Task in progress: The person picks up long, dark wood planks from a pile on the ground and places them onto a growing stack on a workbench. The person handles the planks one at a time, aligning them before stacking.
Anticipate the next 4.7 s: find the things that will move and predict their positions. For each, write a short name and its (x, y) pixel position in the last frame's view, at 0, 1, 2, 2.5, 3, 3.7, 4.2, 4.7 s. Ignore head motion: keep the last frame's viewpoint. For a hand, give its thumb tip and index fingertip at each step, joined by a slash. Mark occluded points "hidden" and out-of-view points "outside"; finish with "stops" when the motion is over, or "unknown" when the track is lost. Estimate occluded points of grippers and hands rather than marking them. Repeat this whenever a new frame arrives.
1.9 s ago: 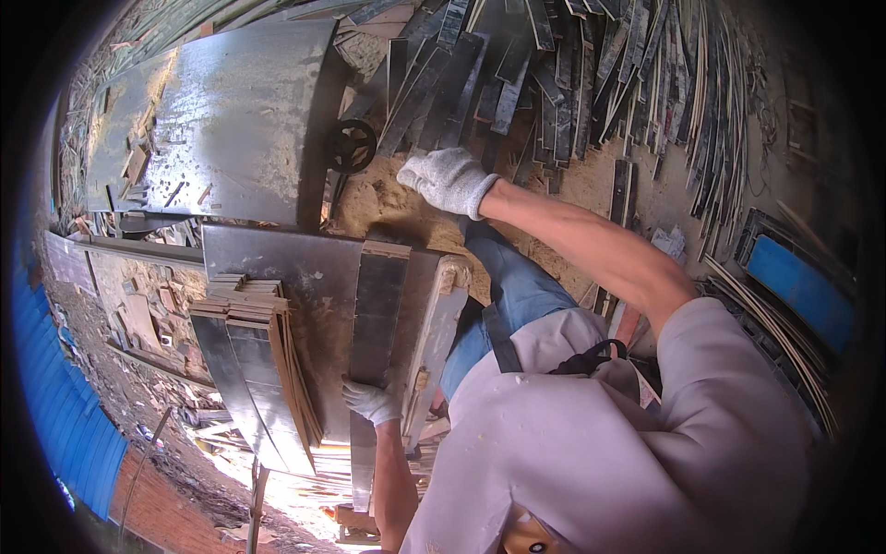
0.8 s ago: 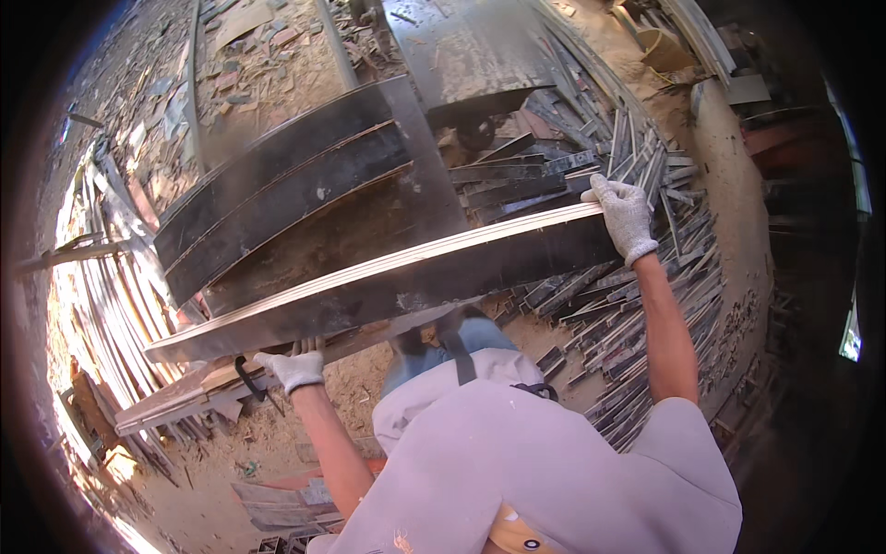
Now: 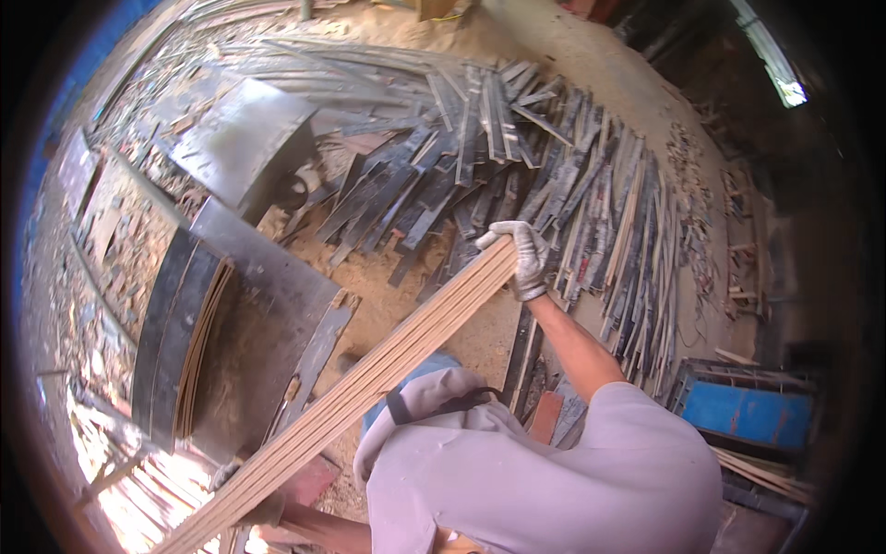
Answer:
bundle of long dark planks: (353, 395) (300, 276) (360, 229) (347, 256) (362, 256) (349, 240) (334, 239) (330, 239)
stack of paint-spotted dark planks: (187, 339) (187, 339) (187, 339) (187, 339) (187, 339) (187, 311) (179, 306) (175, 304)
sliding metal saw table with fence: (256, 339) (256, 339) (256, 339) (256, 339) (256, 339) (245, 326) (232, 318) (229, 311)
left hand: (221, 510)/(216, 480) (317, 407)/(298, 410) (295, 310)/(282, 307) (298, 330)/(282, 323) (293, 346)/(273, 332) (280, 335)/(263, 331) (269, 325)/(253, 322) (265, 322)/(250, 321)
right hand: (520, 227)/(494, 230) (330, 154)/(289, 153) (455, 87)/(444, 105) (430, 101)/(437, 113) (452, 121)/(448, 136) (437, 118)/(426, 132) (425, 114)/(409, 128) (422, 106)/(409, 126)

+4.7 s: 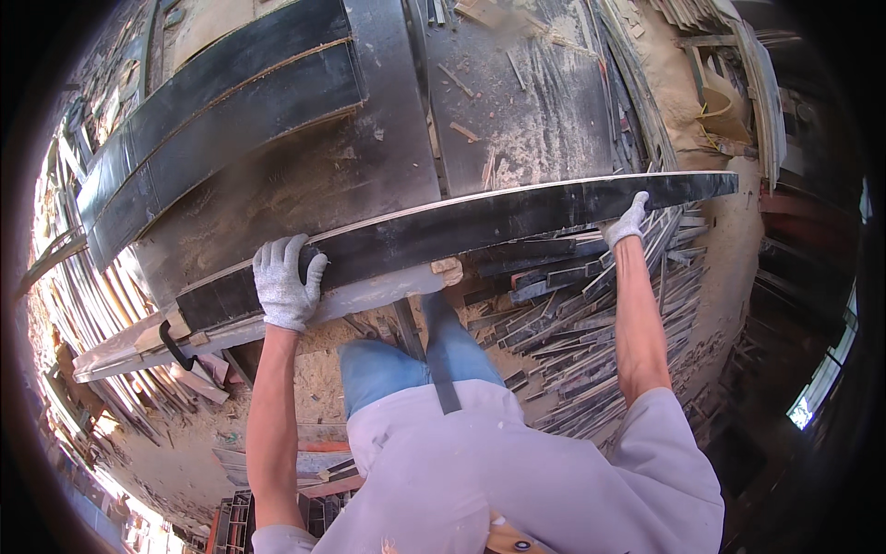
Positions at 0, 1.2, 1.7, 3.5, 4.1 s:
bundle of long dark planks: (464, 226) (439, 219) (452, 222) (458, 194) (455, 188)
stack of paint-spotted dark planks: (221, 138) (209, 146) (215, 141) (205, 144) (202, 149)
sliding metal saw table with fence: (284, 187) (255, 197) (269, 192) (275, 176) (272, 173)
left hand: (321, 257)/(303, 237) (327, 244)/(305, 226) (359, 262)/(321, 221) (343, 231)/(313, 212) (340, 223)/(312, 208)
right hand: (646, 192)/(615, 183) (570, 212)/(559, 166) (576, 208)/(561, 172) (575, 182)/(563, 145) (575, 174)/(563, 136)

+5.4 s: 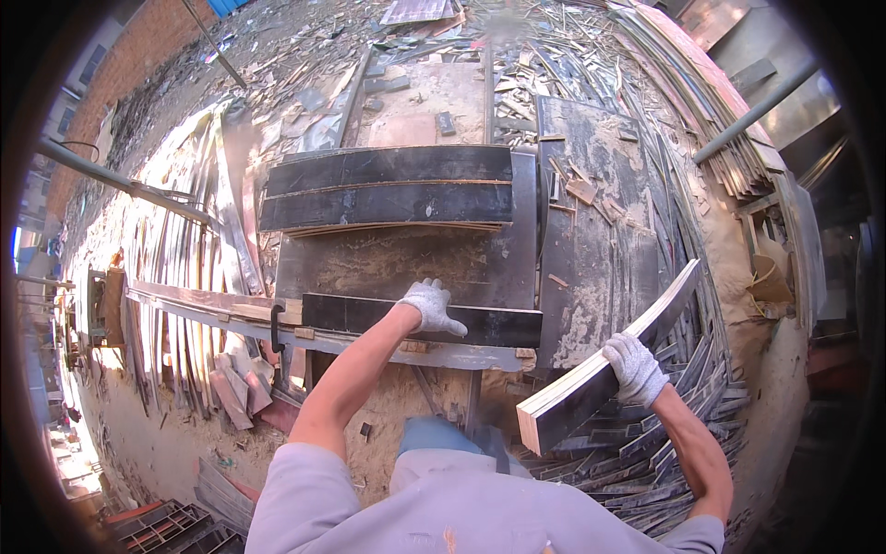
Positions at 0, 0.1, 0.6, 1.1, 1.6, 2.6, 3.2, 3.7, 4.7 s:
bundle of long dark planks: (616, 363) (622, 347) (640, 321) (638, 330) (629, 342) (521, 405) (513, 435) (499, 440) (533, 438)
bundle of short dark planks: (422, 320) (423, 324) (418, 383) (411, 373) (362, 357) stops
stack of paint-spotted dark planks: (388, 206) (391, 206) (384, 307) stops
sliding metal saw table with fence: (404, 260) (406, 263) (394, 367) stops
left hand: (461, 335)/(441, 300) (452, 343)/(442, 307) (443, 402)/(444, 376) (435, 393)/(441, 366) (376, 372)/(358, 355) (260, 418)/(273, 419) (328, 383)/(322, 388) (391, 426)/(383, 400) (399, 440)/(393, 394)
right hand: (616, 380)/(605, 349) (621, 365)/(612, 332) (640, 337)/(629, 299) (643, 344)/(632, 306) (629, 356)/(615, 319) (631, 369)/(611, 334) (635, 439)/(627, 402) (619, 445)/(610, 408) (625, 435)/(618, 404)

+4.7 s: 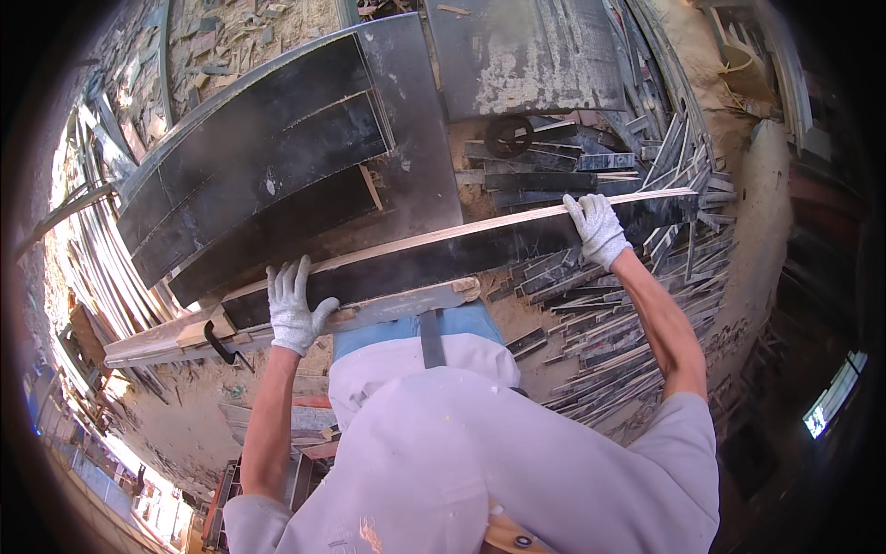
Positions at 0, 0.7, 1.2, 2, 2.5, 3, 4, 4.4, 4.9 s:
bundle of long dark planks: (471, 251) (476, 222) (474, 207) (460, 204) (453, 193) (588, 236) (567, 271) (525, 300) (459, 317)
bundle of short dark planks: (277, 233) (264, 206) (258, 202) (261, 210) (256, 208) (252, 202) (313, 303) hidden hidden
bundle of short dark planks: hidden hidden hidden hidden hidden (349, 230) (334, 322) (322, 305) (323, 301)
stack of paint-spotted dark planks: (256, 180) (242, 160) (223, 162) (228, 172) (220, 187) (210, 158) (303, 267) stops
sliding metal saw table with fence: (312, 229) (305, 198) (302, 185) (300, 191) (296, 190) (289, 180) (343, 290) stops
left hand: (338, 299)/(311, 258) (361, 259)/(338, 234) (355, 249)/(333, 226) (351, 243)/(329, 225) (344, 233)/(322, 218) (362, 238)/(330, 216) (332, 353)/(312, 316) (327, 326)/(304, 306) (338, 352)/(321, 334)
right hand: (584, 229)/(567, 195) (599, 209)/(581, 165) (600, 189)/(585, 143) (603, 178)/(588, 135) (602, 168)/(587, 127) (602, 272)/(615, 238) (580, 316)/(595, 274) (556, 327)/(557, 285) (441, 339)/(418, 306)

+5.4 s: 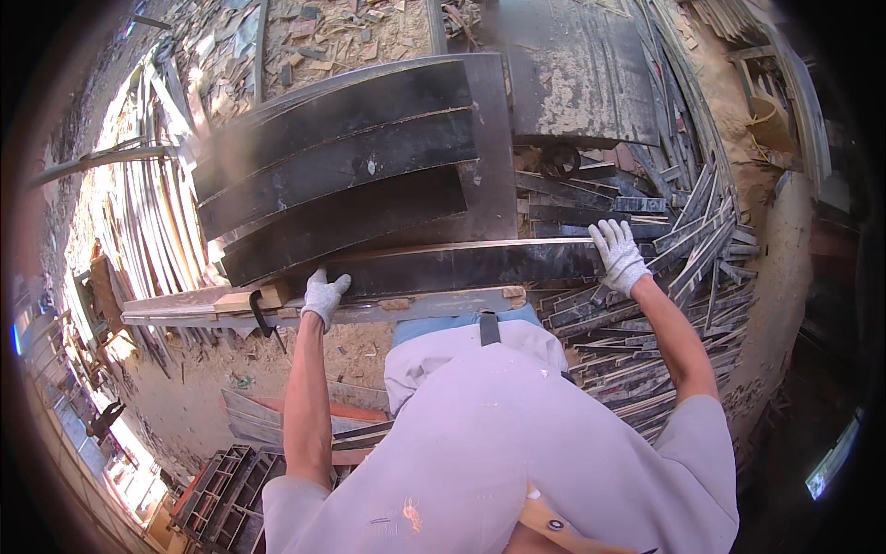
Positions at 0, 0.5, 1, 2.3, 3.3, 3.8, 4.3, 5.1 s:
bundle of long dark planks: (464, 266) (468, 267) (427, 277) (435, 257) (427, 209) (422, 207) (420, 204) (418, 223)
bundle of short dark planks: (343, 217) (343, 217) (343, 217) (341, 208) (316, 183) (316, 171) (314, 175) (317, 192)
bunch of small plywood offcuts: hidden hidden hidden hidden hidden hidden (547, 172) (617, 320)
stack of paint-spotted dark planks: (336, 166) (336, 166) (336, 166) (327, 152) (289, 136) (289, 135) (288, 142) (287, 172)
sliding metal saw table with fence: (367, 219) (367, 219) (367, 219) (367, 205) (353, 162) (352, 154) (348, 156) (347, 169)
left hand: (348, 277)/(327, 263) (400, 275)/(380, 249) (395, 278)/(378, 255) (432, 260)/(416, 232) (427, 219)/(407, 198) (425, 216)/(405, 196) (421, 212)/(401, 194) (424, 234)/(401, 213)
right hand: (603, 275)/(592, 225) (610, 269)/(594, 225) (569, 274)/(548, 231) (536, 238)/(565, 221) (565, 197)/(559, 152) (563, 193)/(559, 150) (562, 187)/(557, 145) (603, 346)/(609, 306)

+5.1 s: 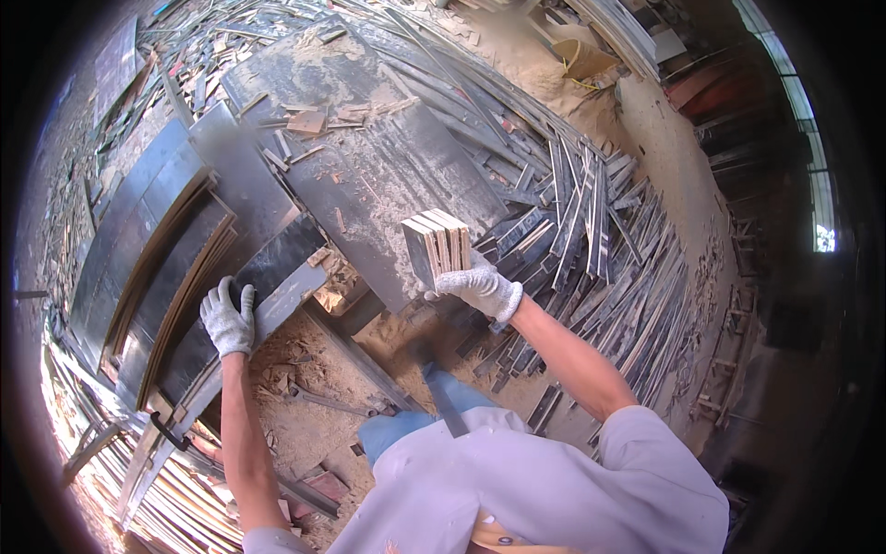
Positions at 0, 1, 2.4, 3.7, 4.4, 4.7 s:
bundle of long dark planks: (249, 288) (393, 401) (386, 438) (301, 371) stops
bundle of short dark planks: (173, 291) (297, 412) (297, 412) (297, 412) hidden hidden
bunch of small plywood offcuts: (438, 247) (752, 335) hidden hidden hidden hidden
stack of paint-spotted dark planks: (136, 256) (272, 386) (272, 386) (278, 394) (316, 430) (325, 418)
sliding metal saw table with fence: (194, 270) (314, 393) stops
left hand: (247, 288)/(225, 277) (382, 421)/(356, 406) (342, 464)/(346, 460) (225, 444)/(218, 441) (248, 484)/(243, 481) (226, 477)/(243, 463)
right hand: (438, 278)/(425, 244) (694, 332)/(681, 334) (481, 372)/(483, 375) (369, 307)/(384, 281) (418, 328)/(423, 310) (396, 302)/(388, 323)

